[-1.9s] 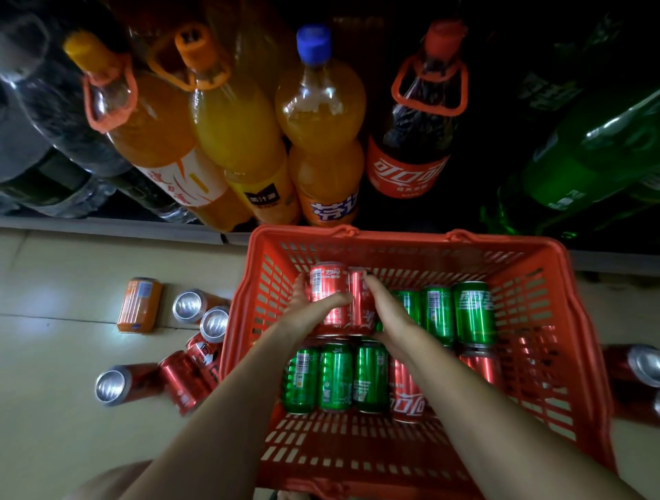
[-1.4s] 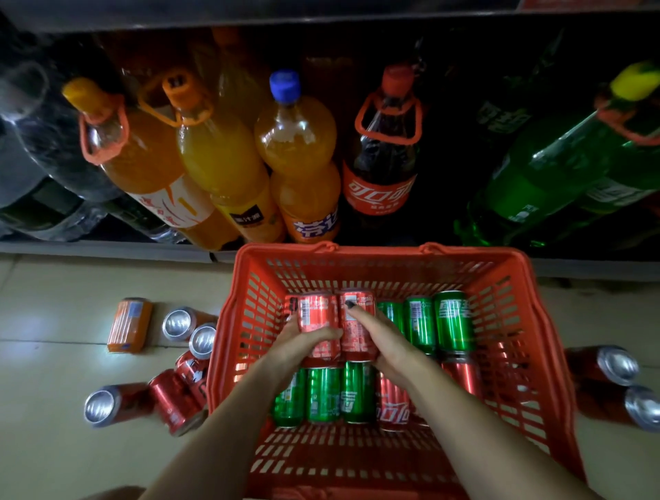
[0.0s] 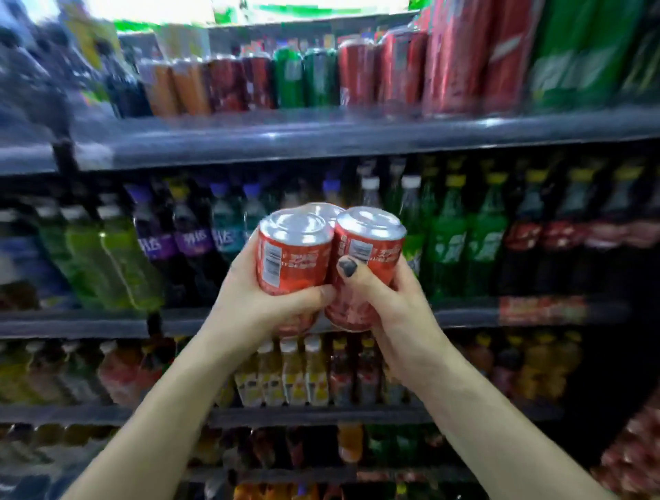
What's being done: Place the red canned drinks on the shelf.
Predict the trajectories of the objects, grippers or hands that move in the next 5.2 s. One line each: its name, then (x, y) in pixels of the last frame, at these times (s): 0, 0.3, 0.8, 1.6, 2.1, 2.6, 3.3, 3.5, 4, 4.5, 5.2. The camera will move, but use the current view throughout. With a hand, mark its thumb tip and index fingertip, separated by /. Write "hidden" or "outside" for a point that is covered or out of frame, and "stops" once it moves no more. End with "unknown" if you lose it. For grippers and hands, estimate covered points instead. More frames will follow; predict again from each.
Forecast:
bunch of red cola cans: (330, 266) (348, 120) outside (355, 54) (362, 56) (357, 58) (380, 63) (380, 63) (385, 62) (384, 61) hidden
left hand: (342, 305)/(312, 235) (358, 152)/(322, 91) (350, 22)/(327, 2) (355, 73)/(344, 47) (363, 52)/(351, 51) (356, 47)/(347, 50) (395, 46)/(355, 52) (368, 70)/(355, 70) (366, 63)/(362, 52) (374, 64)/(350, 46) (367, 311)/(362, 300)
right hand: (337, 266)/(343, 231) (359, 100)/(356, 95) outside (347, 7)/(367, 34) (376, 34)/(428, 22) (377, 66)/outside (410, 70)/(411, 16) (412, 72)/(415, 13) (415, 70)/(419, 13) (419, 74)/(419, 8) (375, 297)/(372, 283)

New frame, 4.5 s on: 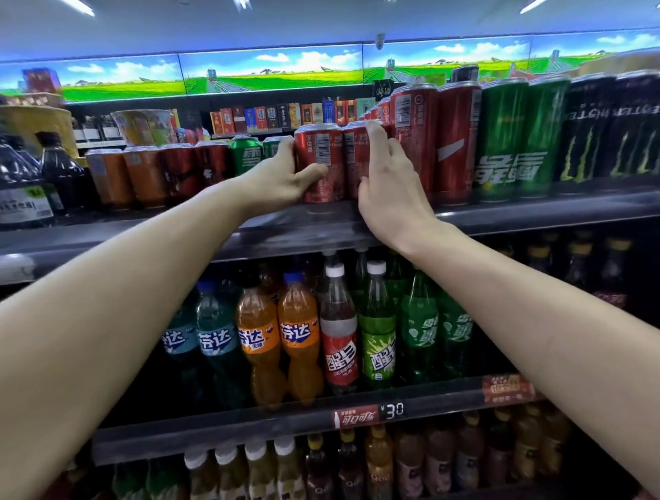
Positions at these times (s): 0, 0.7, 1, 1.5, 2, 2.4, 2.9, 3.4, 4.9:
left hand: (327, 165)/(304, 145) (341, 424)/(334, 406) outside outside outside outside outside outside outside
right hand: (372, 176)/(366, 120) (349, 404)/(344, 386) outside outside outside outside outside outside outside

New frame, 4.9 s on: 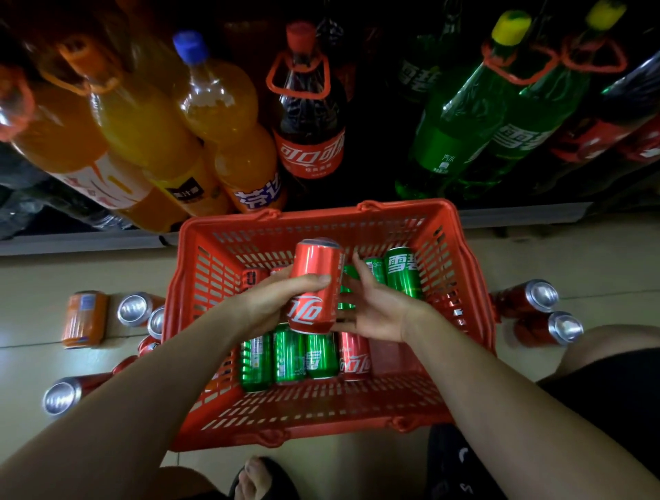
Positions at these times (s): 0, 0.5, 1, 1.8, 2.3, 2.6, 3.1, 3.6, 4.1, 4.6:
red cola can: (315, 287) (334, 312) (334, 311) (317, 301) (333, 250) hidden hidden hidden hidden hidden
red cola can: hidden (327, 264) (325, 262) (300, 257) (299, 194) hidden hidden hidden hidden hidden
red cola can: (355, 353) (355, 353) (355, 353) (353, 349) (378, 313) hidden hidden hidden hidden hidden
left hand: (337, 296)/(335, 276) (354, 338)/(355, 279) (354, 332)/(353, 277) (339, 320)/(329, 274) (368, 293)/(342, 230) unknown
right hand: (347, 254)/(320, 275) (345, 255)/(312, 280) (348, 252)/(312, 278) (338, 349)/(345, 339) (360, 315)/(363, 291) unknown

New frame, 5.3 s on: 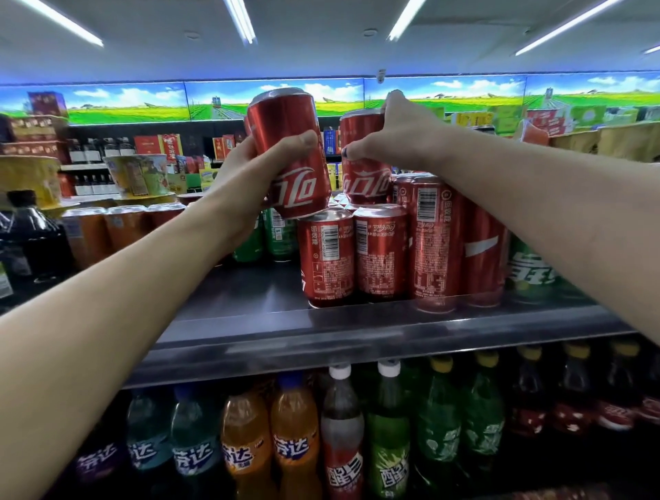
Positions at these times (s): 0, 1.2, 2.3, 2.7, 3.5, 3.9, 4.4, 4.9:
red cola can: (289, 154) (277, 113) (245, 168) (255, 168) (299, 133) (317, 156) stops
red cola can: hidden hidden (306, 166) (313, 167) (335, 161) hidden hidden hidden
red cola can: (366, 157) (367, 192) stops
left hand: (318, 144)/(306, 138) (315, 107)/(324, 101) (283, 157)/(231, 138) (291, 156)/(243, 137) (336, 119)/(283, 108) (356, 146)/(303, 128) (347, 179)/(295, 151) (337, 188)/(296, 172)
right hand: (345, 146)/(378, 117) (273, 85)/(292, 99) (282, 117)/(302, 111) (293, 116)/(311, 110) (336, 48)/(330, 78) (293, 99)/(303, 104) (300, 103)/(317, 105) (294, 114)/(303, 92)

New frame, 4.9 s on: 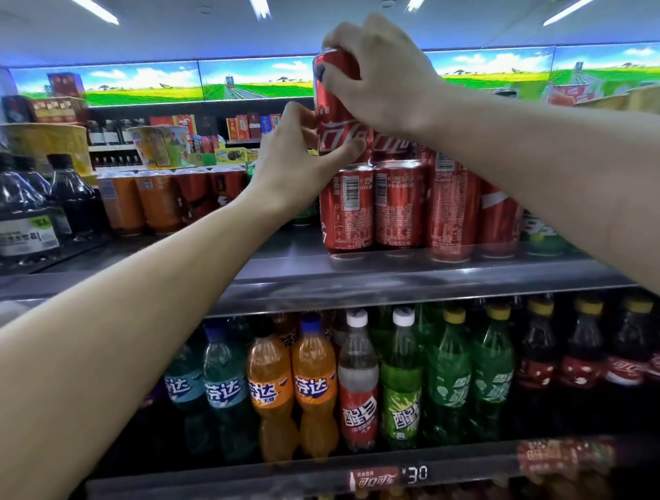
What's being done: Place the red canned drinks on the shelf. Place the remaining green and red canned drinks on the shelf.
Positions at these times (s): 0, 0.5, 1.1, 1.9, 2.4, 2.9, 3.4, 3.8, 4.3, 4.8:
left hand: (359, 139)/(319, 127) (359, 149)/(309, 126) (299, 376)/(288, 366) outside outside outside outside outside outside outside
right hand: (319, 63)/(327, 44) (346, 16)/(352, 13) (314, 347)/(307, 330) outside outside outside outside outside outside outside

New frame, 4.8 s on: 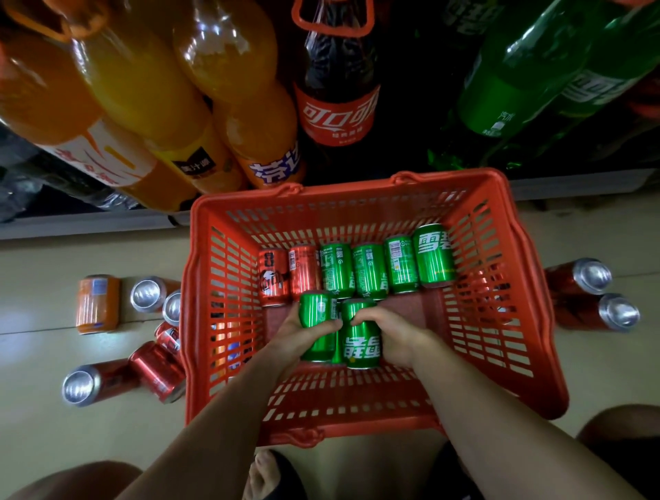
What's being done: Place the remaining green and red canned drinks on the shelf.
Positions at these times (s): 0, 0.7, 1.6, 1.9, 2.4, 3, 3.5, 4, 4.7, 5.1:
left hand: (351, 324)/(326, 303) (345, 348)/(330, 303) unknown
right hand: (348, 326)/(341, 326) (361, 335)/(337, 323) unknown

